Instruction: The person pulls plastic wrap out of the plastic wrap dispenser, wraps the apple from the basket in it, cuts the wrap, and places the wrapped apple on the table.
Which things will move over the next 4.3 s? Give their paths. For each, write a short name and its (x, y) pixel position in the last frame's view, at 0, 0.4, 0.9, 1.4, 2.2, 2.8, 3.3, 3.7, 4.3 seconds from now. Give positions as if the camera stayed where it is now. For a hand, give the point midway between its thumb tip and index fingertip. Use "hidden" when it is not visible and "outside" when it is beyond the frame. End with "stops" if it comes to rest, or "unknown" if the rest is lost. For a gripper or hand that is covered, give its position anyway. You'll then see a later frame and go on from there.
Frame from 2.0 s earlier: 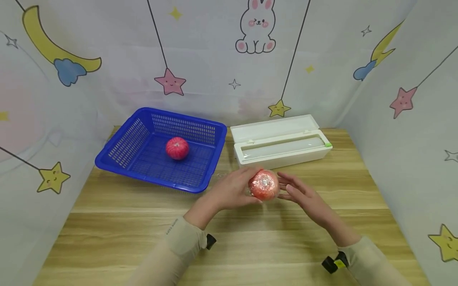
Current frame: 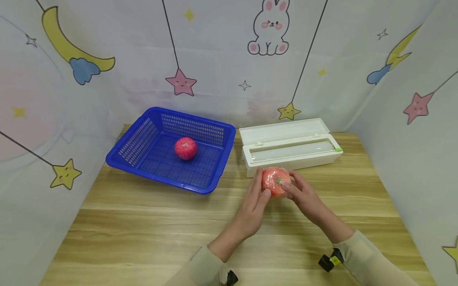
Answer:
orange-red apple in plastic wrap: (276, 182) (274, 182) (270, 186) (268, 187) (265, 190) (265, 190) (267, 197) (269, 198) (261, 200)
left hand: (260, 177) (254, 178) (253, 179) (257, 181) (255, 183) (253, 181) (257, 184) (259, 187) (248, 189)
right hand: (277, 176) (276, 176) (272, 182) (269, 183) (261, 189) (261, 189) (261, 195) (262, 196) (254, 199)

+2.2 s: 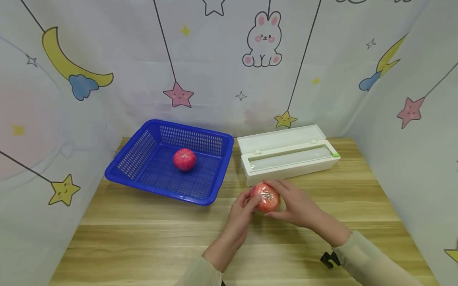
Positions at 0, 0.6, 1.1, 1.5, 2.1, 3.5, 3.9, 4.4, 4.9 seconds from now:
orange-red apple in plastic wrap: (265, 198) (265, 198) (266, 205) (268, 206) (261, 208) (184, 234) stops
left hand: (254, 191) (252, 189) (256, 192) (259, 195) (247, 197) (177, 227) (174, 226) (171, 218) (200, 211)
right hand: (260, 197) (261, 196) (261, 203) (262, 204) (254, 207) (179, 233) (178, 233) (200, 230) (230, 219)

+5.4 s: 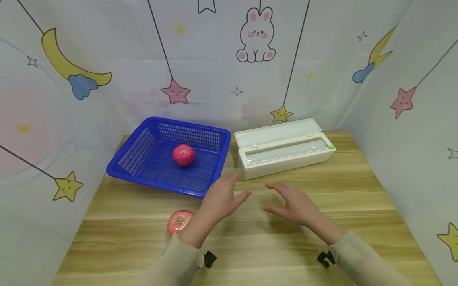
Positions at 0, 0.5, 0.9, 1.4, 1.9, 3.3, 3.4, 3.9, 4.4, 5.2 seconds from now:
left hand: (242, 182) (255, 166) (254, 167) (252, 166) (253, 166) (254, 165) (254, 165) (254, 165) (255, 165) (256, 161)
right hand: (261, 195) (293, 168) (301, 160) (304, 155) (306, 153) (307, 155) (307, 155) (309, 154) (308, 152) (308, 148)

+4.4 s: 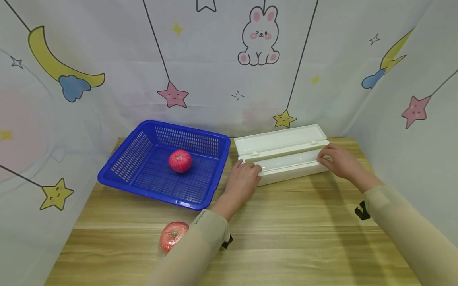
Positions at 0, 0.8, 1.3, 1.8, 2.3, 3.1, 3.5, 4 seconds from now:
white plastic wrap dispenser: (283, 156) (284, 156) (286, 156) (294, 157) stops
clear sheet of plastic wrap: hidden (290, 164) (291, 159) (290, 157) (290, 154) (292, 150) (295, 145) (298, 137)
left hand: (256, 173) (257, 170) (256, 166) (255, 161) (253, 156) (256, 148) (256, 139) (259, 124)
right hand: (312, 160) (313, 156) (313, 154) (314, 150) (314, 147) (319, 139) (327, 130) (340, 114)

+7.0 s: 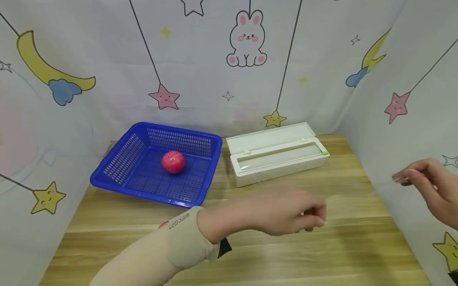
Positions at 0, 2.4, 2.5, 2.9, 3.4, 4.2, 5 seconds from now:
clear sheet of plastic wrap: (329, 184) (325, 213) (323, 215) (309, 214) (306, 213) (307, 217) (304, 219)
left hand: (312, 222) (336, 276) (332, 279) (308, 282) (297, 281) (295, 282) (292, 259)

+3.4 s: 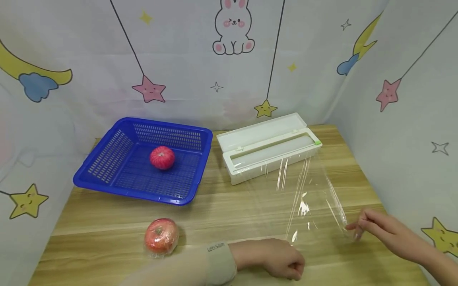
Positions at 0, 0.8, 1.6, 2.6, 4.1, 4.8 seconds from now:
clear sheet of plastic wrap: (299, 205) (300, 208) (297, 210) (295, 207) (295, 210) (293, 213)
left hand: (291, 273) (289, 274) (286, 251) (281, 251) (276, 252) (262, 231)
right hand: (352, 225) (350, 236) (334, 203) (333, 223) (325, 231) (308, 209)

